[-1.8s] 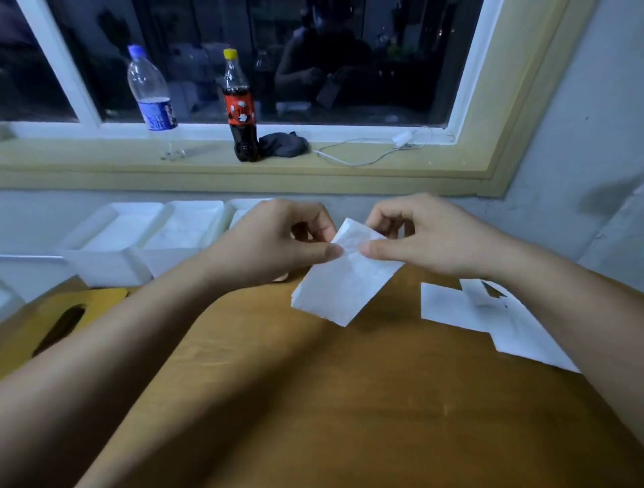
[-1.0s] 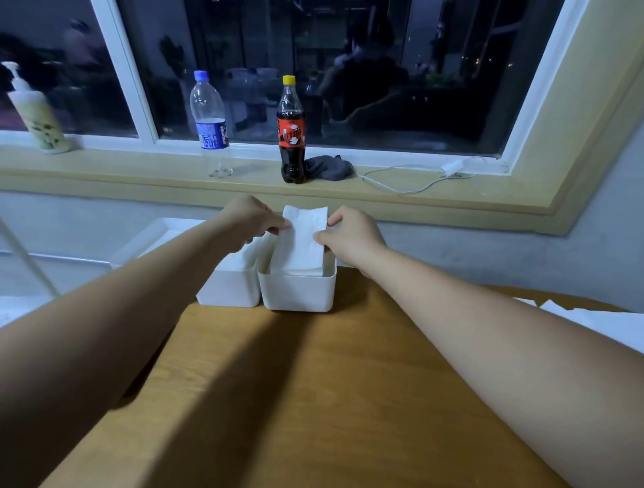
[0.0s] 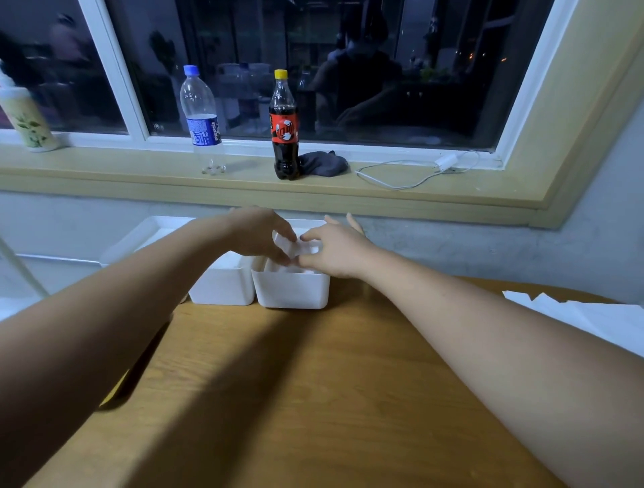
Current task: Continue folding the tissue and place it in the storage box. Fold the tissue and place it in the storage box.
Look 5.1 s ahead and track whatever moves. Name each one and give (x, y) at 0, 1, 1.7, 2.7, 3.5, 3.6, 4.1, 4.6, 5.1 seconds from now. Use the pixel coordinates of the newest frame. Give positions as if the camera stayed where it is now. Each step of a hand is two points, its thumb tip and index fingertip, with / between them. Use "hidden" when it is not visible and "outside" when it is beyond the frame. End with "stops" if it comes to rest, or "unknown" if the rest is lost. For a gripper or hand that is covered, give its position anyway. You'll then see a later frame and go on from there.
white rectangular tissue: hidden (551, 370) (572, 446) outside stops
white creased tissue: (563, 341) (563, 341) (563, 341) (543, 372) (550, 375) (559, 384) (544, 451) (531, 452) (533, 438)
left hand: (293, 263)/(299, 240) (506, 384)/(500, 353) (483, 464)/(477, 436) (462, 432)/(457, 435) (464, 423)/(462, 430) (462, 416)/(464, 417) (468, 379)/(467, 364) (451, 384)/(449, 384) (462, 368)/(459, 381)
right hand: (290, 253)/(300, 241) (556, 384)/(551, 367) (560, 387)/(554, 366) (543, 395)/(545, 405) (556, 394)/(561, 400) (561, 388)/(563, 393) (542, 425)/(539, 430) (534, 430)/(533, 434) (551, 417)/(537, 413)

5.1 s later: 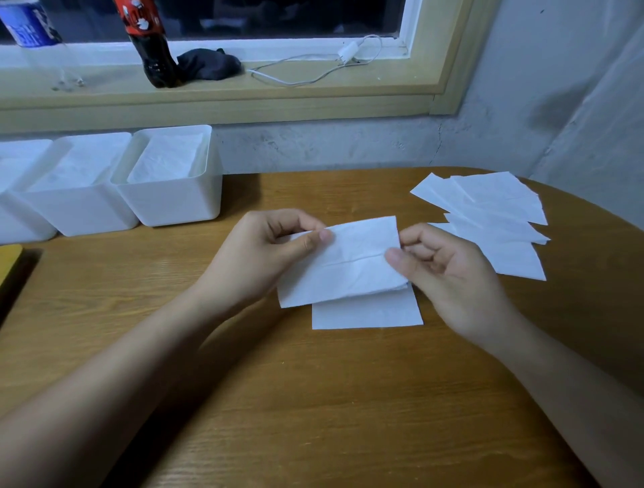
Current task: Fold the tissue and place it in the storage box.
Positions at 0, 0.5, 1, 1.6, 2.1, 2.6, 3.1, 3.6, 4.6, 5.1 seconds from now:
white creased tissue: (344, 262) (356, 269) (371, 268) (369, 282) (376, 299) (374, 299) (369, 300) (369, 299) (382, 321) (368, 340)
white wrinkled tissue: (505, 258) (505, 258) (505, 258) (505, 258) (505, 258) (505, 258) (505, 258) (505, 258) (438, 261) (436, 257)
left hand: (324, 234)/(323, 247) (325, 256)/(328, 240) (329, 256)/(334, 257) (341, 292)/(338, 263) (340, 292)/(344, 271) (328, 291)/(337, 270) (320, 269)/(324, 273) (323, 275)/(327, 268) (349, 299)/(357, 294) (354, 304)/(358, 306)
right hand: (392, 256)/(387, 259) (397, 278)/(388, 256) (412, 254)/(409, 266) (407, 267)/(410, 278) (407, 286)/(411, 271) (404, 287)/(410, 267) (396, 287)/(404, 269) (397, 285)/(405, 265) (421, 281)/(421, 288) (430, 275)/(429, 278)

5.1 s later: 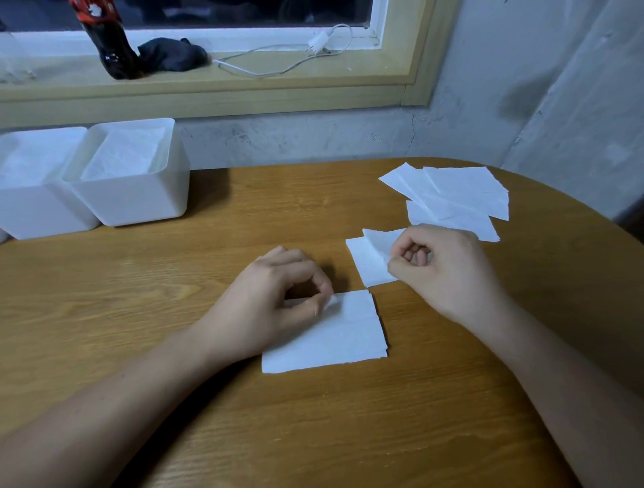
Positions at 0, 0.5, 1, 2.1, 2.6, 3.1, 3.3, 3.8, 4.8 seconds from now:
white creased tissue: (327, 332) (260, 359) stops
white wrinkled tissue: (387, 244) (359, 258) (356, 269) (330, 303) (354, 311) (339, 347) (337, 349) (333, 347) (330, 348)
left hand: (323, 298)/(327, 299) (329, 275)/(328, 248) (326, 268)/(324, 236) (328, 264)/(334, 256) (283, 287)/(321, 292) (306, 323)/(303, 312) (310, 319)/(303, 309) (302, 316)/(294, 310) (300, 306)/(298, 305)
right hand: (399, 265)/(398, 268) (379, 256)/(381, 262) (385, 265)/(378, 269) (366, 290)/(330, 259) (374, 275)/(377, 267) (367, 293)/(365, 287) (367, 294)/(370, 285) (361, 290)/(371, 281) (373, 307)/(375, 294)

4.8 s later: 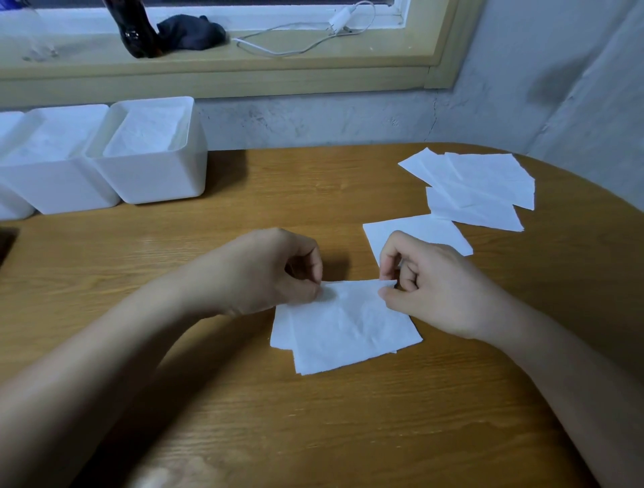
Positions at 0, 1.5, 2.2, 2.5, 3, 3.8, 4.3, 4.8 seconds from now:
white wrinkled tissue: (352, 325) (340, 316) (347, 318) (347, 318) (347, 318) (347, 318) hidden hidden
white folded tissue: (415, 231) (415, 231) (402, 236) (352, 239) (338, 230) (348, 265) (346, 314) (342, 315)
left hand: (317, 288)/(315, 286) (311, 278)/(303, 278) (314, 258)/(317, 261) (323, 266)/(316, 221) (317, 224)/(310, 225) (310, 243)/(302, 255) (319, 290)/(303, 285) (315, 292)/(304, 280)
right hand: (389, 293)/(392, 279) (375, 296)/(387, 281) (392, 259)/(400, 264) (376, 261)/(378, 264) (396, 245)/(383, 244) (400, 261)/(404, 264) (397, 315)/(409, 303) (394, 324)/(397, 281)

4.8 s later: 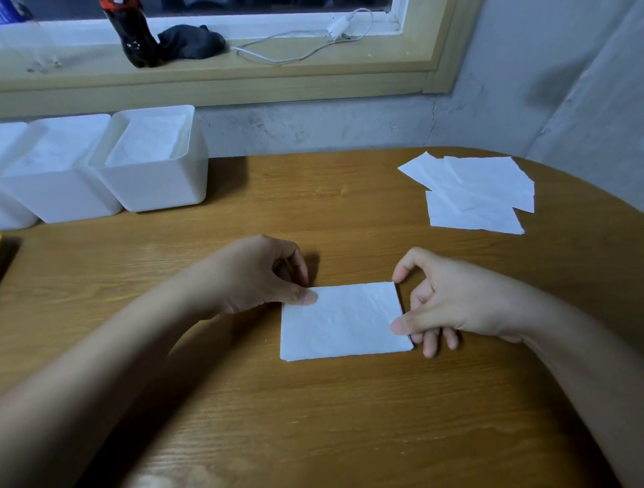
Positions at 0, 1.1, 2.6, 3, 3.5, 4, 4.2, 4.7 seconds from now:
white folded tissue: (344, 321) (334, 314) outside outside outside outside outside hidden
white ragged-edged tissue: (475, 215) (475, 215) (475, 215) (475, 215) (475, 215) (475, 215) (475, 215) (460, 217)
left hand: (316, 297)/(306, 286) (307, 285)/(304, 284) outside outside outside (124, 120)/(120, 114) (221, 149)/(218, 141) (390, 208)/(387, 197)
right hand: (396, 329)/(399, 286) (372, 301)/(379, 289) outside outside outside (166, 136)/(149, 118) (263, 162)/(254, 146) (439, 216)/(433, 204)

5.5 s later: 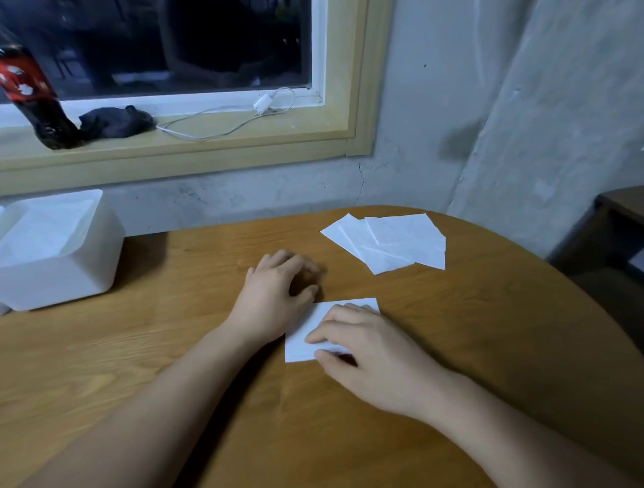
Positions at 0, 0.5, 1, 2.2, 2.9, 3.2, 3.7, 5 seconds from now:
white ragged-edged tissue: (327, 327) (340, 330) (338, 352) (274, 447) (274, 447) (274, 447) (274, 447) hidden
white rectangular tissue: (404, 233) (395, 230) (353, 252) (295, 304) (289, 282) (299, 313) (297, 328) (273, 443)
loose pile of white tissues: (360, 242) (360, 242) (316, 274) (221, 373) stops
left hand: (315, 287)/(317, 273) (318, 289)/(318, 274) (312, 318)/(303, 282) (253, 305)/(243, 296) (254, 265)/(250, 271) (262, 293)/(251, 297) (266, 316)/(262, 303) (234, 413)/(225, 408)
right hand: (321, 347)/(311, 340) (397, 245)/(399, 230) (348, 284)/(342, 266) (298, 289)/(300, 280) (303, 267)/(301, 259) (318, 296)/(321, 293) (313, 320)/(323, 307) (301, 407)/(310, 393)

